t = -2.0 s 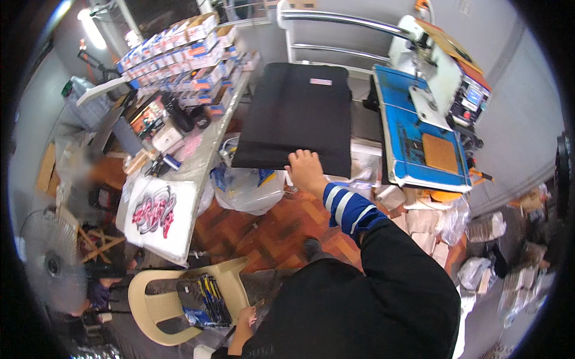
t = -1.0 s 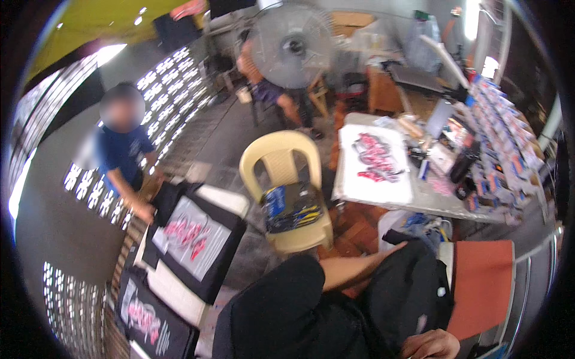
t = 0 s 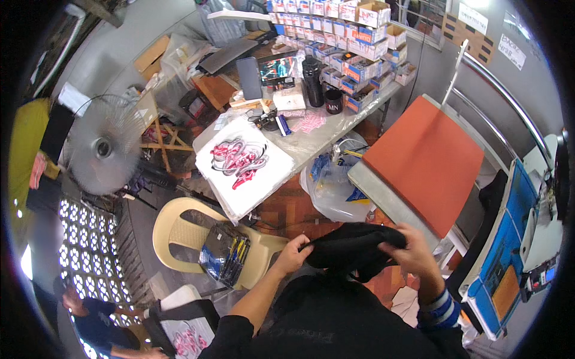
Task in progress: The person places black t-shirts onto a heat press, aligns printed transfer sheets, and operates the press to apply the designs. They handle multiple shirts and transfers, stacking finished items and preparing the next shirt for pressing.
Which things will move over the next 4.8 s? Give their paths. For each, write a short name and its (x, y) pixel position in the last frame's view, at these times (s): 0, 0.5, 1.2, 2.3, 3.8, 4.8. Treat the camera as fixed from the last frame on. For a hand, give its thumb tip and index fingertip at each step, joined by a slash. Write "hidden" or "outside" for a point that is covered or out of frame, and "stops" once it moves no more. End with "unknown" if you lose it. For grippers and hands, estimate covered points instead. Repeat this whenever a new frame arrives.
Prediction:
black t-shirt: (352, 247) (378, 226) (375, 219) (427, 156) (424, 163) (424, 163)
left hand: (316, 251)/(313, 246) (307, 199)/(306, 192) (318, 173)/(322, 170) (355, 74)/(356, 69) (329, 153)/(329, 146) (328, 173)/(332, 165)
right hand: (383, 247)/(384, 241) (429, 257)/(432, 254) (425, 274)/(429, 269) (514, 219)/(513, 218) (474, 170)/(477, 166) (465, 168)/(468, 164)

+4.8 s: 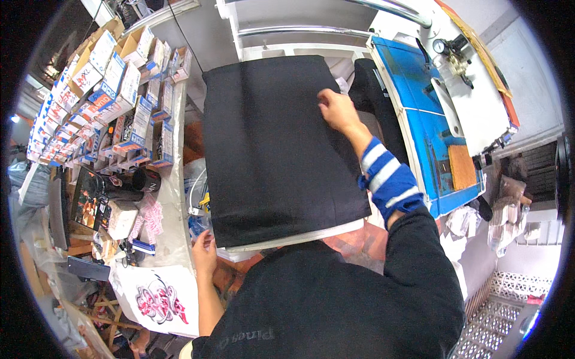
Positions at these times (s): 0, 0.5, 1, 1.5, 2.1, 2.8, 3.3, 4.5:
black t-shirt: (280, 148) (280, 148) (280, 148) (280, 148) (280, 148) (271, 146) (279, 146) (274, 159)
left hand: (213, 241)/(207, 231) (213, 250)/(207, 241) (218, 251)/(212, 244) (231, 260)/(230, 264) (245, 310)/(241, 316) (214, 210)/(210, 202) (211, 216)/(214, 214) (213, 217)/(216, 217)
right hand: (321, 104)/(321, 96) (284, 95)/(280, 93) (370, 136)/(372, 135) (335, 168)/(344, 177) (274, 274)/(287, 269) (364, 173)/(364, 174) (364, 183)/(362, 189) (361, 186)/(357, 191)

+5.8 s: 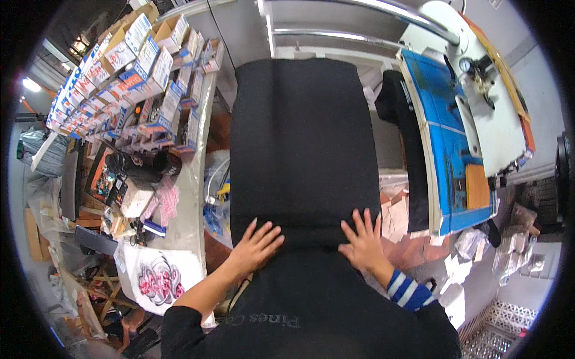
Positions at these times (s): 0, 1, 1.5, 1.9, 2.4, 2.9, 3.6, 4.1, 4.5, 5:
black t-shirt: (304, 153) (301, 142) (302, 145) (300, 146) (302, 139) (302, 142) (305, 155) (303, 148) stops
transfer sheet with pink microscope design: (162, 281) (162, 281) (162, 281) (162, 281) (162, 281) (162, 281) (162, 281) (162, 281) (165, 283) (117, 312)
left hand: (272, 254)/(281, 240) (235, 88)/(243, 95) (228, 90)/(228, 97) (231, 94)/(232, 100) (292, 79)/(295, 70) (228, 177)/(233, 180) (226, 208)/(232, 206) (207, 236)/(203, 234) (190, 267)/(182, 265) (156, 307)/(145, 292)
right hand: (345, 246)/(346, 224) (365, 83)/(364, 90) (368, 90)/(368, 95) (359, 89)/(359, 96) (301, 81)/(305, 74) (381, 173)/(378, 177) (385, 202)/(380, 201) (400, 183)/(404, 182) (283, 213)/(282, 209) (221, 258)/(214, 240)

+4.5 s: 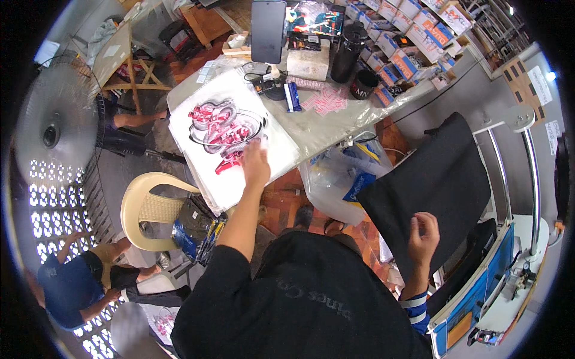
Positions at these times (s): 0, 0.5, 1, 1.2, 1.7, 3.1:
transfer sheet with pink microscope design: (229, 135) (245, 97) (456, 212) (465, 212) hidden (470, 205)
left hand: (264, 152)/(257, 142) (296, 159)/(293, 131) (402, 213)/(415, 204) (419, 197)/(427, 190) (451, 127)/(456, 128) (410, 197)/(424, 185)
right hand: (416, 219)/(417, 216) (394, 202)/(392, 183) (430, 232)/(430, 229) (442, 242)/(451, 243) unknown

